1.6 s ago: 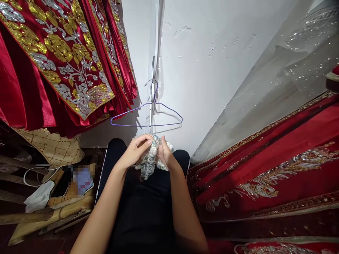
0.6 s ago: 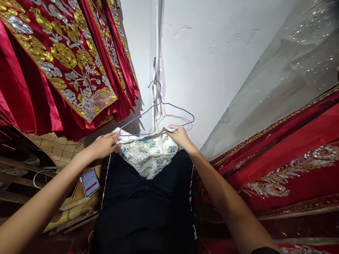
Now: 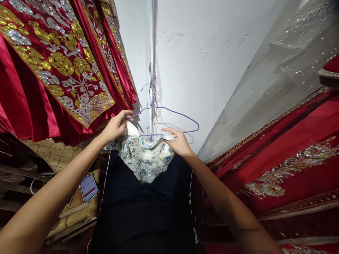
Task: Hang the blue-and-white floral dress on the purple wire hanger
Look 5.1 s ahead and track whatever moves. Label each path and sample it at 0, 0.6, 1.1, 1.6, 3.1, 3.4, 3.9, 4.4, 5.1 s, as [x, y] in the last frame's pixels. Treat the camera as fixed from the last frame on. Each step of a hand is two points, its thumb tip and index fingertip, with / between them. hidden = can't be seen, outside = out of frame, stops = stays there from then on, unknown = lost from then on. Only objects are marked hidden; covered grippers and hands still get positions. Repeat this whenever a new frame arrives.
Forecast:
blue-and-white floral dress: [147, 157] [155, 146] [152, 150] [157, 147] [168, 142] [130, 194] [136, 153] [152, 145] [150, 140]
purple wire hanger: [158, 121] [152, 115] [152, 117] [153, 117] [167, 107] [136, 138] [122, 126] [147, 117] [148, 121]
left hand: [127, 121]/[134, 113] [121, 112]/[122, 109] [131, 112]/[135, 108] [131, 117]/[132, 116] [143, 104]/[150, 105] [142, 128]/[148, 131] [116, 109]/[116, 101] [150, 153]/[150, 154] [153, 167]/[161, 163]
right hand: [163, 139]/[161, 130] [185, 123]/[183, 126] unknown

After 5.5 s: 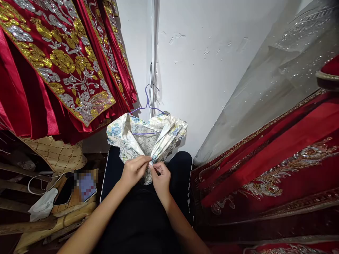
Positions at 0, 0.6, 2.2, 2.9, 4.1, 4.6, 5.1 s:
blue-and-white floral dress: [147, 140] [154, 144] [158, 153] [148, 159] [157, 160] [145, 156] [145, 155]
left hand: [147, 162]/[154, 160] [150, 116]/[155, 115] [129, 126]/[130, 128] [160, 170]/[161, 171] [148, 152]/[147, 134] [124, 148]/[124, 155] [116, 136]/[117, 139]
right hand: [151, 167]/[152, 169] [157, 166]/[156, 165] [182, 142]/[179, 146] [141, 149]/[141, 156] [155, 135]/[145, 135] [157, 127]/[154, 121] [166, 134]/[162, 135]

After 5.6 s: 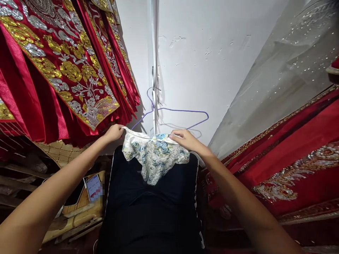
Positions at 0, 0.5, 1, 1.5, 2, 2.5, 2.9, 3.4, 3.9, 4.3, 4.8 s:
blue-and-white floral dress: [154, 155] [150, 157] [154, 149] [153, 147] [149, 152] [127, 191] [151, 142] [148, 150] [144, 149] [154, 142] [147, 144]
purple wire hanger: [162, 121] [153, 123] [148, 119] [147, 119] [126, 121] [134, 156] [170, 108] [151, 120] stops
left hand: [124, 130]/[125, 135] [130, 117]/[131, 119] [123, 112]/[122, 113] [127, 118]/[128, 123] [135, 117]/[132, 119] [158, 140]/[160, 130] [121, 134]/[132, 136] [132, 158]/[134, 157] [132, 162]/[133, 161] [149, 170]/[150, 170] [154, 170]/[155, 171]
right hand: [171, 137]/[175, 142] [178, 144]/[179, 121] [186, 129]/[185, 132] [184, 129]/[173, 124] [174, 136]/[161, 137] [145, 148]/[149, 123] [178, 127]/[188, 108] [165, 149]/[163, 151] [153, 159]/[152, 167] [149, 165]/[148, 174] [159, 118]/[157, 124]

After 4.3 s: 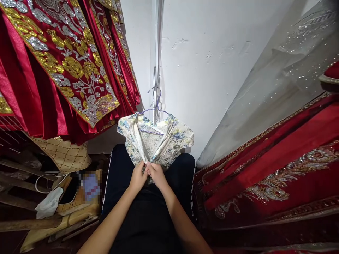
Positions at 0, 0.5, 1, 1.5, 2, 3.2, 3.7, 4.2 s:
blue-and-white floral dress: [154, 141] [147, 142] [152, 149] [146, 154] [159, 165] [154, 154] [159, 150] [159, 146]
purple wire hanger: [155, 121] [155, 121] [155, 121] [155, 121] [155, 121] [163, 122] [160, 121] [157, 117]
left hand: [147, 168]/[148, 168] [153, 168]/[154, 169] [157, 119]/[157, 121] [119, 140]/[118, 147] [164, 150]/[166, 150] [134, 128]/[136, 129] [132, 116]/[136, 114] [130, 119]/[133, 115]
right hand: [148, 163]/[146, 172] [160, 117]/[158, 123] [157, 124]/[155, 129] [152, 150]/[151, 157] [164, 144]/[156, 153] [177, 138]/[176, 141] [192, 135]/[190, 133] [190, 127]/[180, 132]

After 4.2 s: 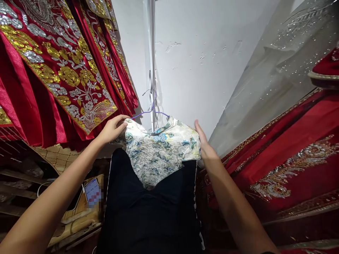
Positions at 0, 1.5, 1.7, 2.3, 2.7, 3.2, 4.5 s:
blue-and-white floral dress: [158, 149] [141, 155] [149, 144] [156, 150] [154, 143] [151, 142] [156, 143]
purple wire hanger: [154, 120] [126, 127] [141, 112] [150, 125] stops
left hand: [127, 124]/[130, 119] [114, 115]/[114, 109] [118, 124]/[121, 115] [154, 162]/[156, 157] [154, 170]/[157, 172] [150, 165]/[146, 159] unknown
right hand: [187, 128]/[177, 133] [170, 122]/[169, 126] [183, 111]/[179, 116] [190, 122]/[185, 125] [160, 167]/[160, 161] [152, 168]/[157, 174] [154, 163]/[155, 164]

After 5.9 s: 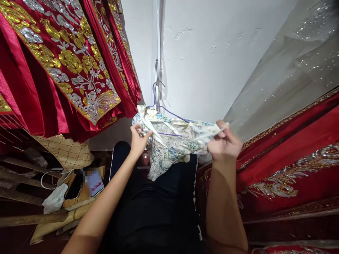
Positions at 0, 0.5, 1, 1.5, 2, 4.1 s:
blue-and-white floral dress: [172, 143] [154, 152] [150, 159] [162, 165] [147, 151] [158, 145]
purple wire hanger: [162, 121] [162, 121] [162, 121] [162, 121] [162, 121] [154, 115]
left hand: [151, 133]/[141, 127] [128, 128]/[130, 132] [156, 160]/[158, 160] [153, 150]/[152, 162] [124, 146]/[122, 147] [136, 115]/[135, 110]
right hand: [224, 125]/[217, 132] [188, 147]/[185, 148] [151, 142]/[149, 153] [163, 155]/[160, 156] [168, 131]/[164, 133] [196, 124]/[181, 128]

